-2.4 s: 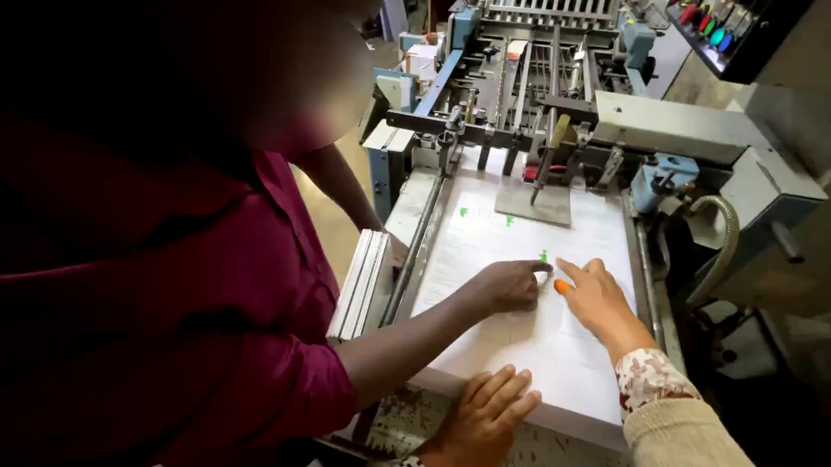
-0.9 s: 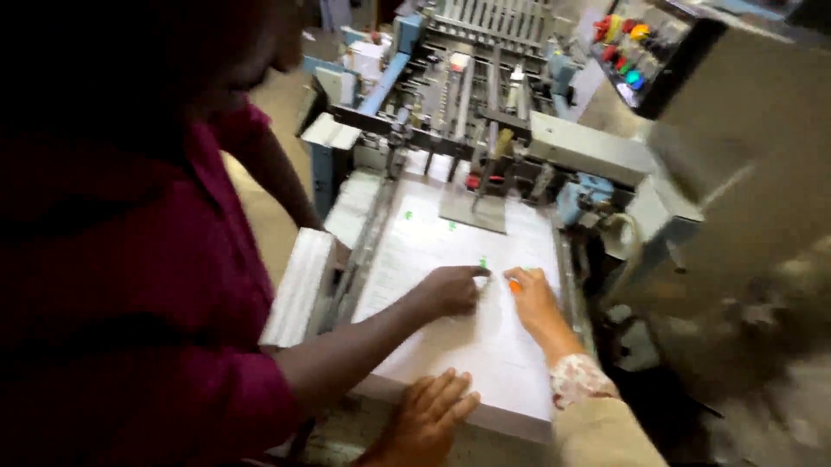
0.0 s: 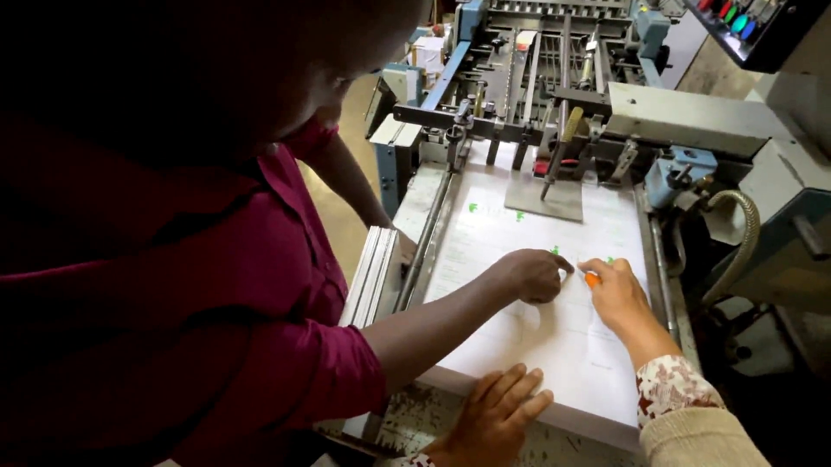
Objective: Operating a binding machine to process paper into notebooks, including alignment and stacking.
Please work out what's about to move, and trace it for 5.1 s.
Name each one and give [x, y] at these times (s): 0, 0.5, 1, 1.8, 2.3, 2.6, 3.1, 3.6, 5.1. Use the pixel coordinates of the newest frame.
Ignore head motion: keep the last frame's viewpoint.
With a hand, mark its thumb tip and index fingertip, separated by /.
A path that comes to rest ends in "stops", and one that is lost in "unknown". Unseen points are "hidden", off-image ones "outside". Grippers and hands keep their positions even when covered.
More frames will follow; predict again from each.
left hand: [525, 276]/[529, 292] [538, 274]/[539, 284] [526, 278]/[526, 286] [530, 281]/[525, 289] [533, 284]/[529, 294] [522, 287]/[528, 292] [527, 281]/[540, 285] [549, 282]/[556, 262] [525, 425]/[550, 398]
right hand: [597, 282]/[580, 272] [600, 281]/[579, 270] [591, 277]/[576, 265] [605, 275]/[596, 256] [601, 275]/[587, 269] [599, 281]/[581, 270] [604, 284]/[582, 271] [598, 298]/[588, 268] [609, 404]/[682, 369]

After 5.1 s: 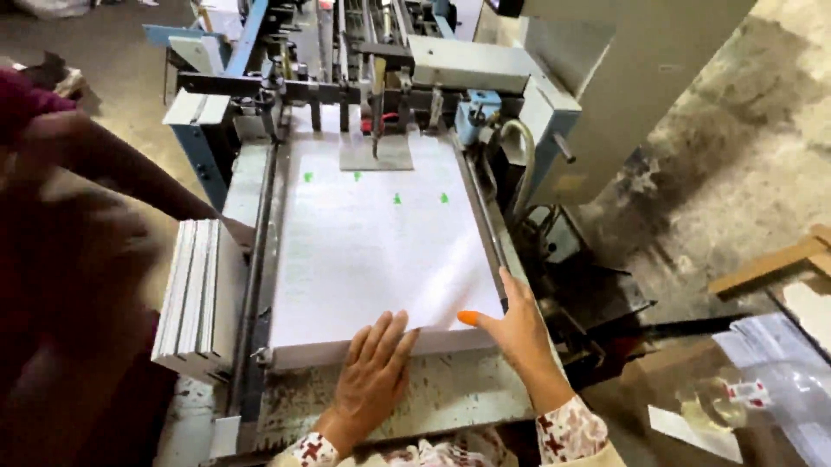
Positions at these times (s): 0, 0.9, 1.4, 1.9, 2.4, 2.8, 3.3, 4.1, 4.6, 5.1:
left hand: [403, 360]/[417, 328] [391, 364]/[415, 331] [405, 364]/[413, 333] [387, 366]/[413, 335] [389, 356]/[413, 330] [406, 365]/[412, 333] [391, 357]/[413, 331] [242, 329]/[257, 334] [227, 335]/[238, 339] [241, 325]/[262, 321]
right hand: [461, 314]/[506, 267] [475, 304]/[504, 271] [472, 294]/[505, 272] [479, 307]/[505, 274] [479, 284]/[485, 248] [440, 214]/[412, 194] [430, 219]/[408, 205] [353, 343]/[294, 288] outside/[155, 420] [298, 388]/[276, 350]

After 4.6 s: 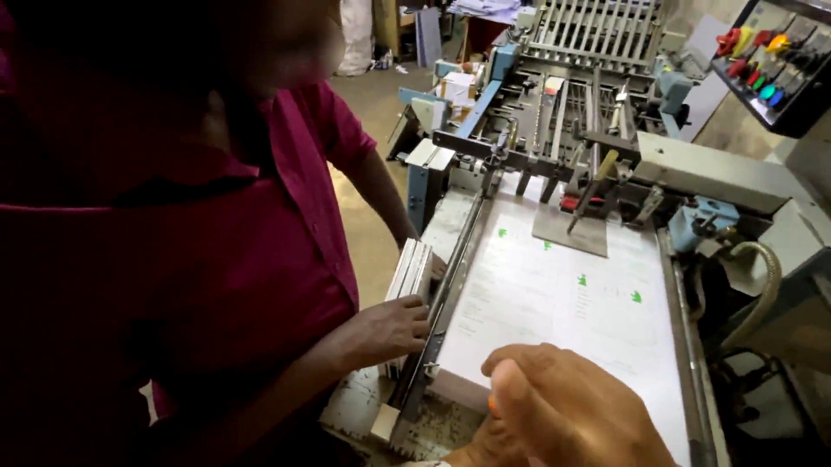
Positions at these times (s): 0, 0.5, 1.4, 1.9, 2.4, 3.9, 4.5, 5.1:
left hand: [409, 338]/[416, 345] [413, 334]/[429, 339] [563, 448]/[566, 419] [537, 440]/[572, 417] [529, 431]/[577, 412] [542, 441]/[589, 429] [556, 447]/[585, 420] [528, 445]/[529, 447]
right hand: [456, 437]/[511, 372] [503, 408]/[508, 366] [629, 400]/[591, 387] [671, 412]/[706, 369] [653, 436]/[713, 401] [644, 433]/[718, 401] [651, 430]/[715, 383] [524, 409]/[487, 353]

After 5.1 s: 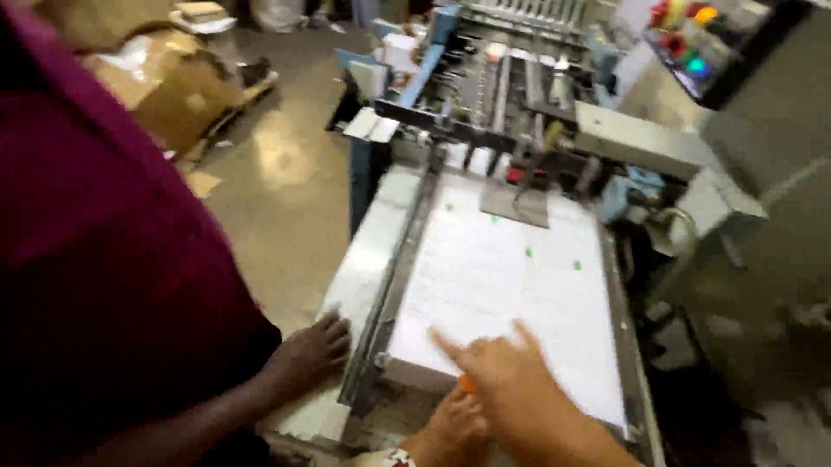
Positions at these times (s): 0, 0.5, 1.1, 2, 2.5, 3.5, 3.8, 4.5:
white paper sheets with green print: [506, 285] [506, 285] [506, 285] [506, 285] [506, 285] [506, 285] [527, 296] [534, 294]
left hand: [479, 411]/[479, 413] [491, 408]/[528, 388] [495, 409]/[534, 390] [495, 412]/[532, 389] [491, 408]/[530, 388] [487, 409]/[528, 386] [492, 413]/[534, 391] [499, 415]/[534, 389]
right hand: [475, 383]/[437, 332] [609, 250]/[567, 239] [633, 270]/[597, 283] [633, 280]/[592, 281] [612, 294]/[572, 277] [591, 393]/[626, 340] [584, 396]/[636, 351] [590, 388]/[638, 350]

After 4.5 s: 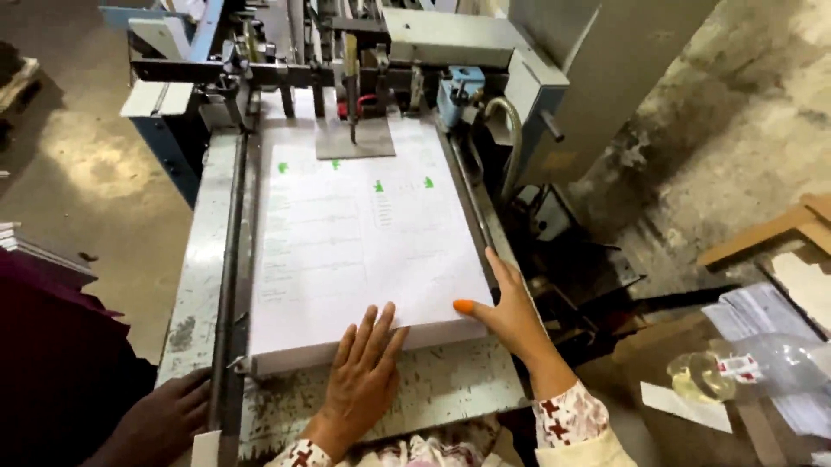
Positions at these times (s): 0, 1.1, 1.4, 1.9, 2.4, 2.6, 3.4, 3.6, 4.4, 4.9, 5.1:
white paper sheets with green print: [364, 236] [361, 236] [362, 235] [352, 235] [349, 238] [347, 236] [352, 238] [349, 241] stops

